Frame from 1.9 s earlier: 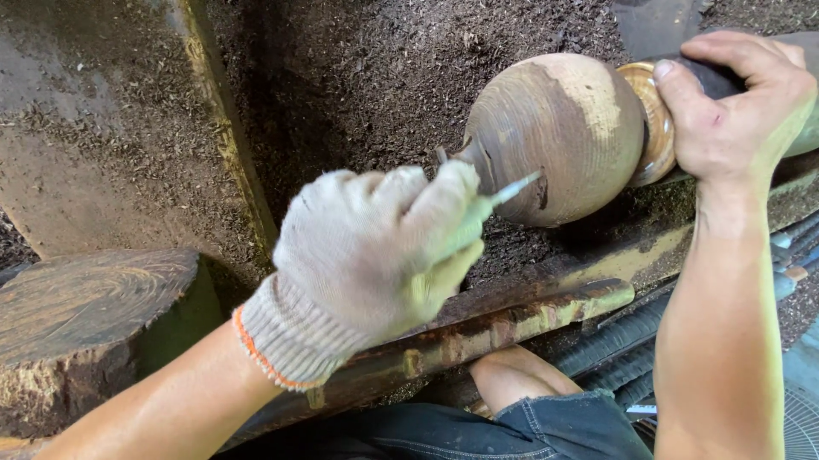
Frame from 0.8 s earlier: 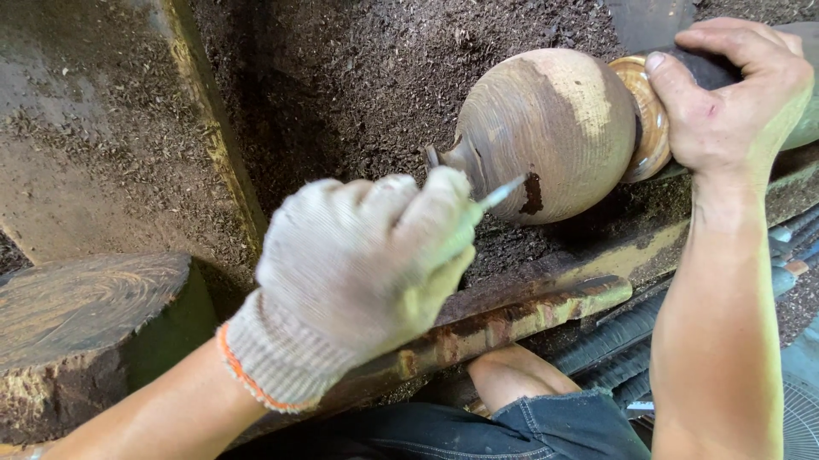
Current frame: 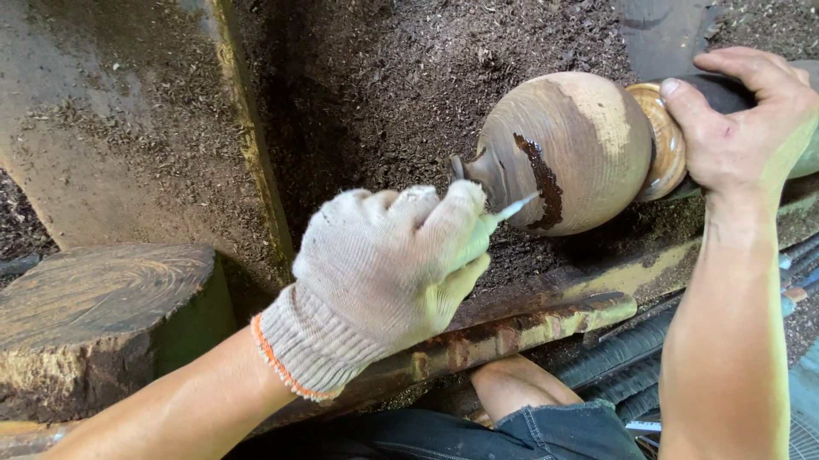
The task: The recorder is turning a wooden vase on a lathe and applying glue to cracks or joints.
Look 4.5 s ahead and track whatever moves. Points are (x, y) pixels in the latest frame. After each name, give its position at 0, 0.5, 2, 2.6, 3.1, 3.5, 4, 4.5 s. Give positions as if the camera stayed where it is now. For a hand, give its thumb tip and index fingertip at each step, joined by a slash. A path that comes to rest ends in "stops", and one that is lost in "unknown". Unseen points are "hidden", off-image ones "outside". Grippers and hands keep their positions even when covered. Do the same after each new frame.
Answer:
small glue bottle with thin nozzle: (473, 235) (456, 210) (462, 227) (417, 223) (438, 222) (416, 223) (405, 210) (601, 356)
round wooden vase: (564, 153) (569, 154) (579, 151) (567, 157) (558, 147) (574, 158) (588, 194) (588, 194)
cylindrical lathe chuck: (717, 112) (718, 115) (716, 144) (710, 131) (709, 121) (720, 144) (702, 182) (702, 182)
left hand: (488, 244)/(465, 198) (485, 227)/(457, 180) (498, 253)/(468, 191) (454, 245)/(426, 186) (472, 252)/(454, 184) (448, 257)/(433, 184) (446, 258)/(437, 184) (693, 426)/(705, 405)
right hand: (689, 115)/(705, 81) (692, 108)/(710, 74) (695, 89)/(700, 68) (699, 126)/(703, 104) (710, 95)/(690, 73) (697, 36)/(706, 24) (749, 224)/(762, 214) (569, 373)/(576, 327)

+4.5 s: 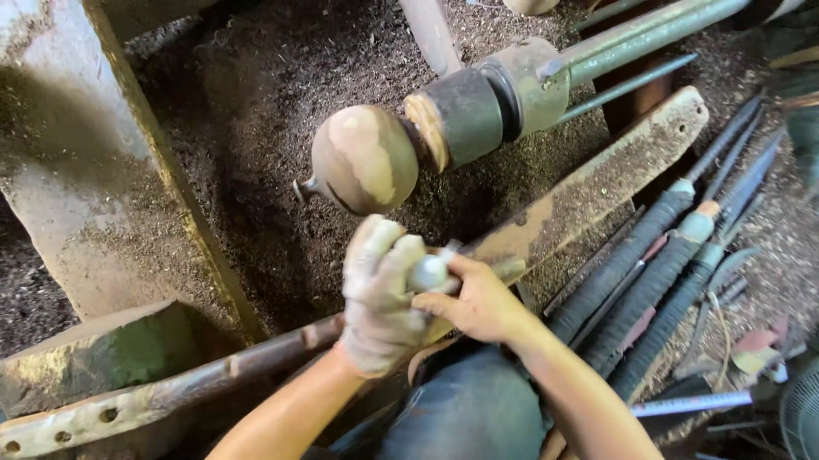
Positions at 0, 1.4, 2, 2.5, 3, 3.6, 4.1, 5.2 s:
small glue bottle with thin nozzle: (429, 272) outside outside outside outside outside hidden hidden
round wooden vase: (363, 160) (363, 160) (363, 160) (346, 180) (345, 210) (386, 195) stops
notched wooden tool rest bar: (262, 359) (262, 359) (262, 359) (262, 359) (262, 359) (286, 341) (251, 354) (252, 363)
turning chisel with wrapped handle and wedge: (612, 332) (612, 332) (612, 332) (612, 332) (612, 332) (554, 341) (627, 323) hidden
left hand: (444, 272)/(414, 246) (231, 165)/(199, 165) (343, 228)/(288, 161) (382, 245)/(336, 168) (364, 303)/(300, 238) (209, 389)/(196, 382) (166, 392)/(159, 391) (312, 346)/(319, 327)
right hand: (421, 298)/(419, 265) outside outside outside unknown

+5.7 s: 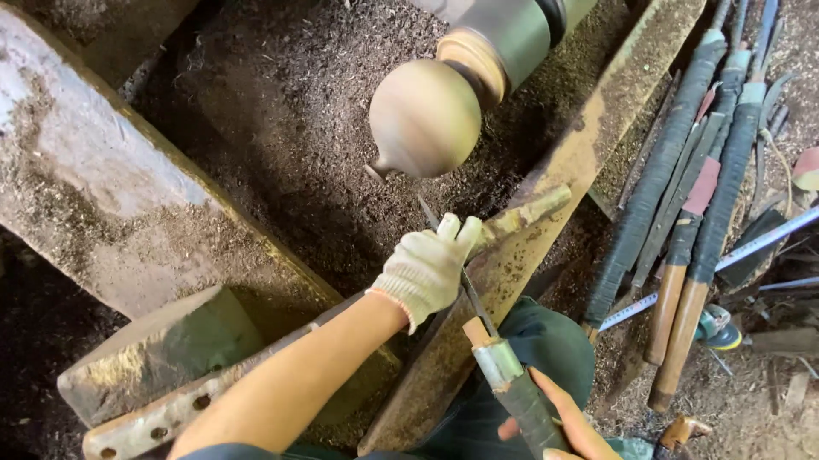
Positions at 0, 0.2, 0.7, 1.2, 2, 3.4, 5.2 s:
notched wooden tool rest bar: (326, 326) (489, 224) (495, 226) (314, 360) (509, 219) (362, 318) (403, 319)
turning chisel with wrapped handle and wedge: (499, 364) (493, 342) (499, 352) (508, 344) (500, 345) (555, 314) hidden
left hand: (442, 262)/(470, 221) (442, 262)/(449, 240) (454, 274)/(445, 249) (457, 274)/(443, 252) (462, 264)/(455, 245) (489, 256)/(474, 241) (394, 333)/(377, 301)
right hand: (540, 447)/(528, 373) (532, 418)/(527, 358) (532, 415)/(533, 361) (529, 406)/(523, 354) (519, 447)/(543, 357) (626, 388)/(582, 308) outside

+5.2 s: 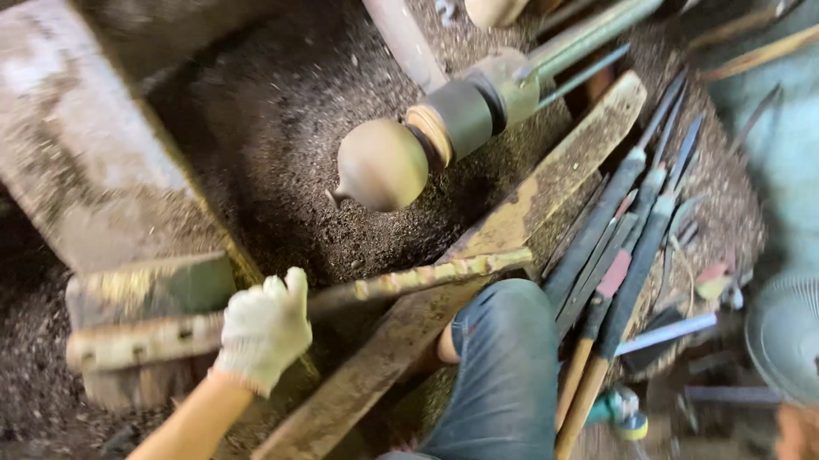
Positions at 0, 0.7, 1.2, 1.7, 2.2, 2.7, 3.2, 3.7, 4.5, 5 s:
notched wooden tool rest bar: (314, 304) (345, 309) (315, 300) (311, 309) (308, 312) (303, 322) (296, 328) (301, 320) (308, 321) (311, 319)
turning chisel with wrapped handle and wedge: hidden (552, 332) (518, 299) (487, 272) (486, 279) (481, 290) (472, 298) (487, 279) (485, 278) (479, 287)
left hand: (299, 310)/(291, 278) (399, 303)/(387, 258) (436, 230)/(439, 206) (423, 238)/(408, 221) (423, 236)/(413, 219) (423, 239)/(414, 219) (419, 243)/(410, 221) (420, 236)/(410, 223) (429, 236)/(415, 219) (424, 235)/(417, 215)
right hand: outside/(757, 397) (587, 386)/(560, 315) (559, 341)/(521, 273) (527, 307)/(481, 257) (522, 312)/(481, 259) (512, 324)/(482, 267) (497, 344)/(473, 274) (521, 312)/(481, 258) (520, 313)/(483, 261) (507, 331)/(482, 269)

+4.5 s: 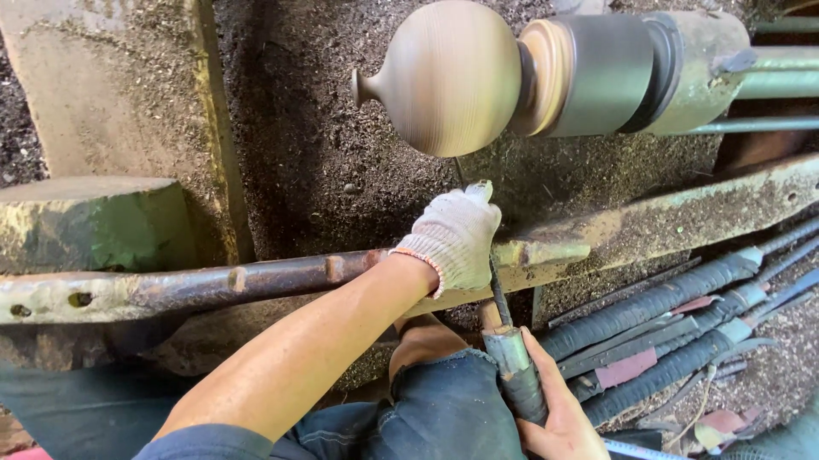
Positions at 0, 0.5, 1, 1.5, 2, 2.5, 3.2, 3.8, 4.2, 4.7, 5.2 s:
notched wooden tool rest bar: (284, 275) (287, 276) (315, 258) (337, 256) (337, 261) (332, 266) (332, 269) (323, 263) (332, 266) (339, 268) (350, 258)
turning chisel with wrapped handle and wedge: (507, 350) (494, 354) (544, 363) (570, 336) (560, 343) (550, 345) (546, 347) (566, 341) (550, 344) (541, 344) (579, 333)
left hand: (479, 269)/(478, 237) (475, 266)/(483, 235) (490, 248)/(514, 219) (512, 249)/(504, 233) (513, 251)/(506, 233) (509, 249)/(507, 223) (514, 250)/(510, 219) (503, 248)/(497, 234) (510, 252)/(506, 232) (515, 253)/(519, 214) (523, 224)/(527, 208)
right hand: (519, 420)/(519, 330) (491, 427)/(511, 337) (552, 434)/(566, 344) (605, 416)/(586, 327) (579, 415)/(578, 333) (560, 419)/(567, 334) (562, 423)/(570, 343) (590, 417)/(584, 336) (568, 417)/(569, 343) (545, 412)/(558, 345) (604, 408)/(605, 318)

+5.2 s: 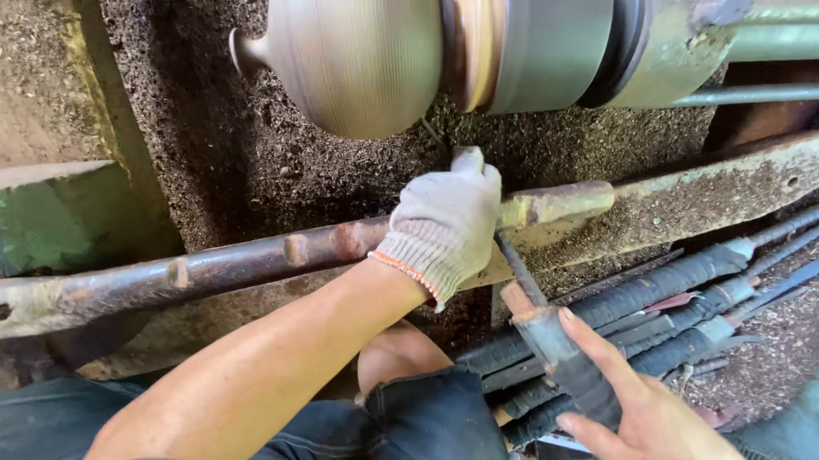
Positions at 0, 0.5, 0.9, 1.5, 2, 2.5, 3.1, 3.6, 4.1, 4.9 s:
notched wooden tool rest bar: (262, 257) (256, 259) (258, 262) (256, 268) (251, 265) (252, 263) (254, 275) (246, 284) (241, 287) (224, 283)
turning chisel with wrapped handle and wedge: (548, 335) (555, 341) (542, 347) (524, 348) (537, 348) (531, 348) (503, 352) (529, 347) (527, 351) (504, 362)
left hand: (471, 213)/(478, 193) (472, 235)/(473, 210) (470, 235)/(475, 200) (474, 241)/(475, 205) (466, 240)/(470, 212) (468, 247)/(472, 216) (476, 274)/(465, 230) (473, 277)/(451, 240) (470, 272)/(451, 239) (403, 276)/(439, 208)
right hand: (572, 421)/(577, 318) (585, 423)/(580, 325) (556, 421)/(560, 325) (531, 418)/(542, 334) (559, 426)/(560, 333) (554, 431)/(554, 335) (505, 426)/(521, 333) (550, 429)/(540, 327) (543, 435)/(543, 337) (508, 432)/(529, 345)

